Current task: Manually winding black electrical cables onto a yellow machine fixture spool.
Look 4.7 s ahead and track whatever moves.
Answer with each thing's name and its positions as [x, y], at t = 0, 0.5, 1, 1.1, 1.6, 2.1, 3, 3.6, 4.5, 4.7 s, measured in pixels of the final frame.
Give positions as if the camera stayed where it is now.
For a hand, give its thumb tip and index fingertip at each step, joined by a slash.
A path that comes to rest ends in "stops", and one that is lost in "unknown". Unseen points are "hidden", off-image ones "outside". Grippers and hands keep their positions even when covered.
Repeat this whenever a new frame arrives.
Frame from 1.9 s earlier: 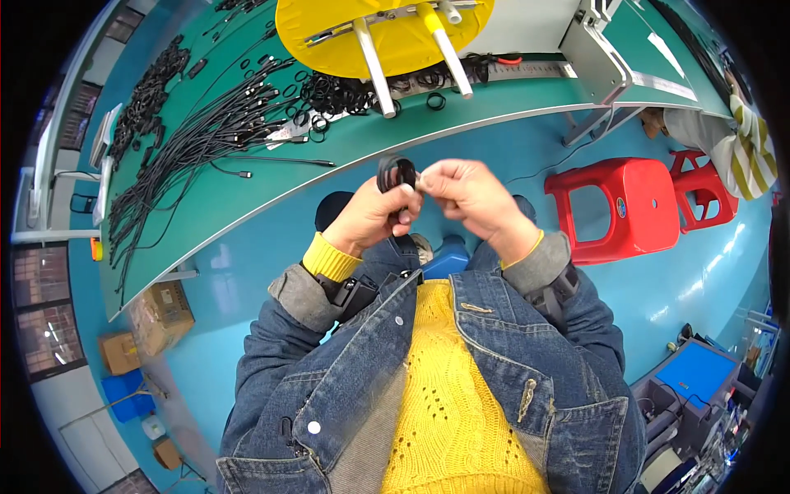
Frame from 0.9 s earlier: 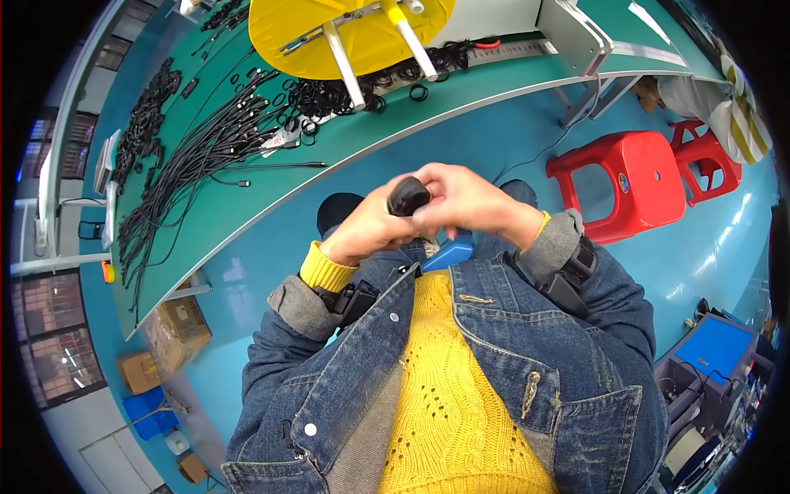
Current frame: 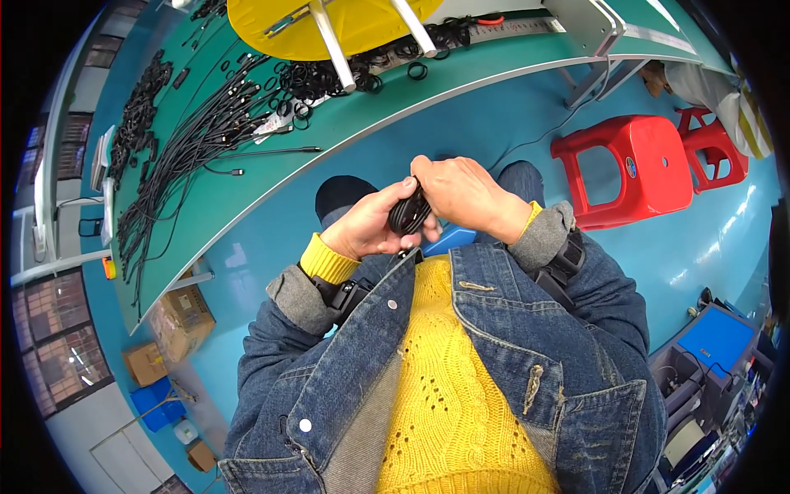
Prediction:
black cable: [410, 210] [419, 190] [441, 208] [437, 204] [151, 151] stops
black cable: hidden hidden hidden hidden hidden [158, 142] [316, 115] [256, 204] [194, 177] [280, 131]
left hand: [409, 172]/[432, 213] [442, 226]/[432, 227] [442, 218]/[430, 206] [437, 217]/[425, 207] [167, 133]/[169, 136] [169, 146]/[167, 139] [273, 104]/[270, 89] [259, 206]/[253, 200] [173, 170]/[163, 168] [192, 169]/[177, 172]
right hand: [424, 189]/[430, 179] [424, 186]/[424, 179] [414, 186]/[428, 190] [411, 186]/[430, 187] [428, 214]/[436, 217] [427, 196]/[428, 195] [455, 87]/[438, 59] [458, 234]/[448, 226] [377, 203]/[374, 211] [402, 178]/[393, 187]

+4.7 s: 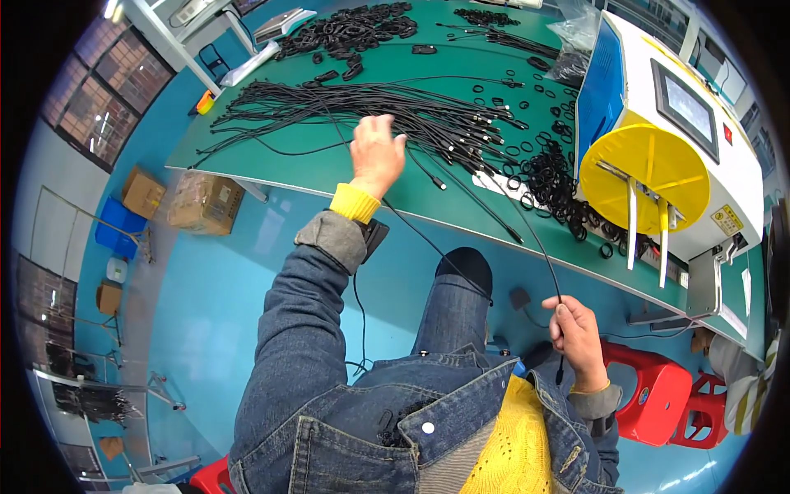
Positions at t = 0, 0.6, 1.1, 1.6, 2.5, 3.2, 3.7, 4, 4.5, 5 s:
black cable: [422, 236] [415, 221] [505, 258] [624, 344] [672, 219] [657, 214] [679, 247] [680, 251] [703, 285] [682, 267]
black cable: [509, 200] [533, 191] [599, 257] stops
left hand: [405, 137]/[393, 124] [434, 224]/[445, 237] [414, 175]/[436, 189] [580, 330]/[582, 324] [628, 197]/[626, 193] [597, 201]/[602, 189] [602, 215]/[609, 197] [601, 232]/[611, 216] [650, 243]/[662, 213] [634, 239]/[639, 193]
right hand: [555, 312]/[543, 311] [540, 213]/[542, 204] [522, 340]/[518, 316] [591, 336]/[596, 321] [653, 223]/[656, 223] [629, 312]/[630, 311] [612, 326]/[611, 326] [608, 326]/[607, 324] [629, 279]/[643, 268] [621, 242]/[677, 213]

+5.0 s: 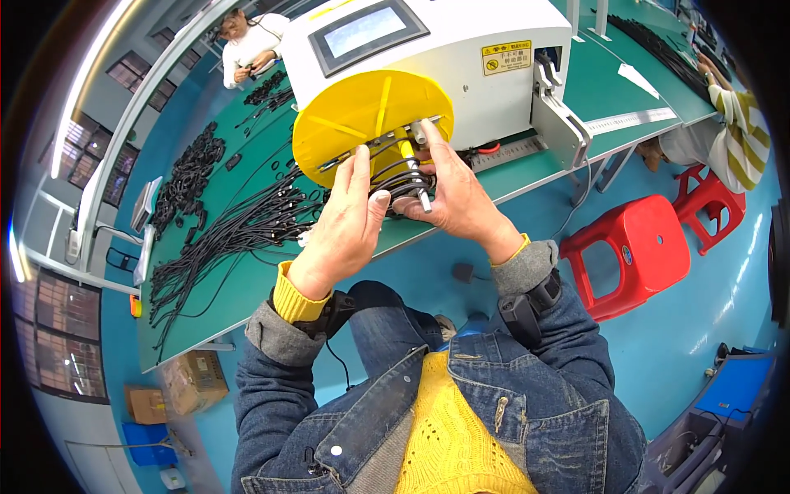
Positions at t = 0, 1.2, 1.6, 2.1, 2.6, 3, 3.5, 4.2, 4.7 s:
black cable: [400, 185] [417, 315] [426, 314] [416, 311] [408, 292] [398, 262] [419, 300] [416, 301] [422, 314]
small black band: hidden hidden hidden hidden hidden [420, 266] [436, 282] hidden hidden
left hand: [386, 194]/[365, 154] [437, 312]/[442, 315] [445, 340]/[437, 320] [428, 332]/[420, 334] [427, 294]/[428, 300] [417, 263]/[419, 268] [435, 306]/[435, 309] [402, 273]/[436, 290] [443, 328]/[445, 310]
right hand: [395, 200]/[427, 120] [432, 294]/[435, 284] [424, 315]/[419, 301] [420, 313]/[413, 299] [455, 182]/[456, 177] [426, 267]/[424, 274] [442, 286]/[432, 274] [414, 272]/[422, 285] [412, 299]/[429, 297]

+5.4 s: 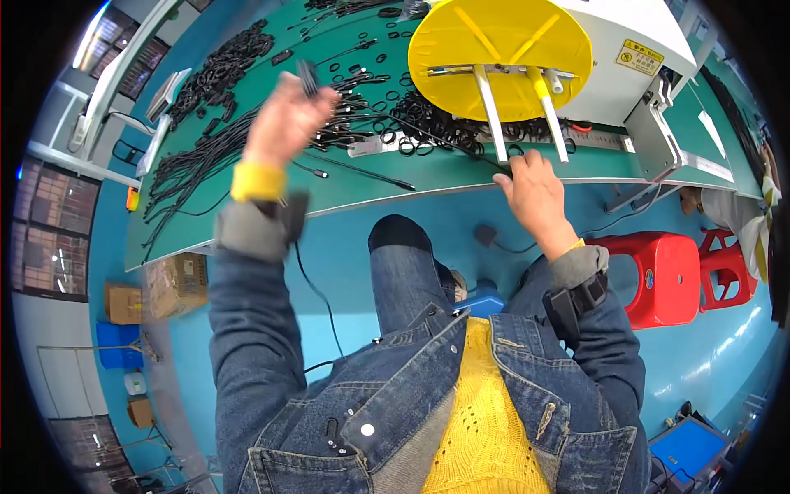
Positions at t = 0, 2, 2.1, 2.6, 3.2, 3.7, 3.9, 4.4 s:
black cable: [454, 146] [483, 184] [497, 190] [499, 88] [489, 69] [473, 84] [497, 94] [503, 117]
left hand: [312, 94]/[325, 103] [424, 164]/[429, 145] [455, 175]/[466, 145] [475, 103]/[479, 91] [461, 90]/[461, 81] [450, 101]/[450, 84] [446, 106]/[449, 84] [475, 145]/[479, 117]
right hand: [499, 178]/[515, 169] [556, 230]/[558, 212] [581, 206]/[591, 186] [547, 108]/[553, 103] [578, 174]/[582, 175] [575, 219]/[576, 222] [568, 220]/[569, 223] [559, 217]/[560, 220]

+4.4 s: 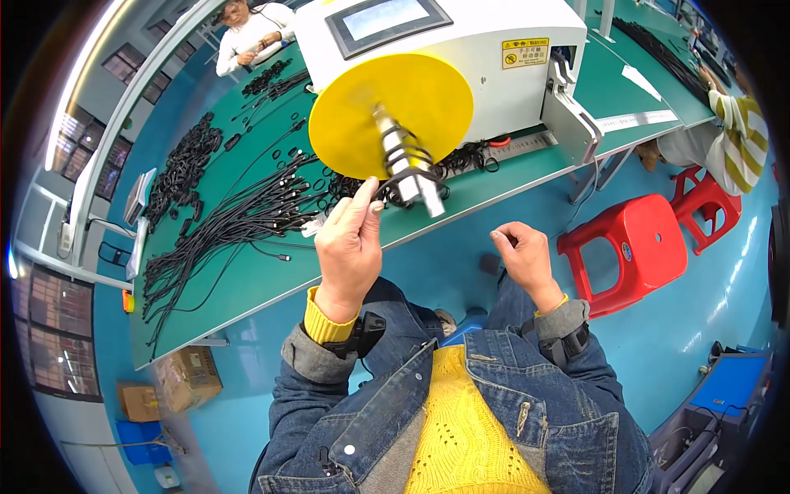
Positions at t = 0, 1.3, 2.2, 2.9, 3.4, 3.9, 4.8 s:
black cable: [405, 167] [428, 173] [432, 301] [433, 303] [433, 298] [428, 296] [418, 258]
left hand: [381, 205]/[375, 180] [423, 194]/[409, 167] [451, 287]/[450, 303] [453, 307]/[452, 314] [455, 322]/[447, 315] [445, 313]/[443, 308] [444, 263]/[443, 268]
right hand: [495, 233]/[498, 234] [422, 183]/[442, 156] [435, 283]/[440, 271] [432, 292]/[438, 281] [425, 288]/[436, 284] [424, 295]/[431, 282] [479, 214]/[478, 218]

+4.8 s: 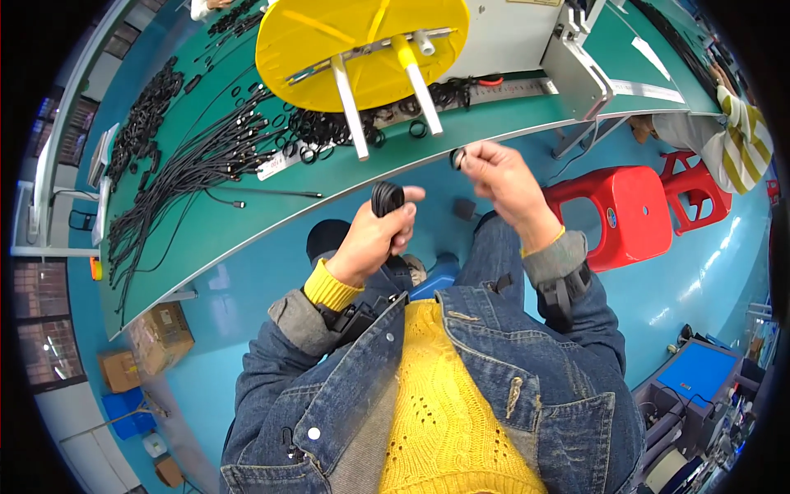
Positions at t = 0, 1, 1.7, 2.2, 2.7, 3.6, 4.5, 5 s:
black cable: [388, 204] [411, 240] [395, 230] [189, 191] hidden hidden hidden hidden
black cable: [274, 191] [274, 191] [274, 191] [274, 191] [283, 202] [259, 198] [270, 200] [270, 200]
bunch of black cables: [188, 158] [188, 158] [188, 158] [188, 158] [188, 158] [186, 163] [163, 140] [191, 206]
left hand: [417, 210]/[416, 216] [426, 267]/[424, 255] [423, 257]/[419, 239] [179, 199]/[197, 188] [274, 191]/[275, 175] [201, 158]/[179, 143] [167, 149]/[162, 142] [192, 221]/[188, 208]
right hand: [462, 157]/[461, 162] [412, 252]/[396, 229] [372, 232]/[394, 216] [404, 251]/[420, 249] [332, 214]/[334, 199] [318, 218]/[318, 200] [317, 220]/[315, 202] [314, 212]/[313, 198]

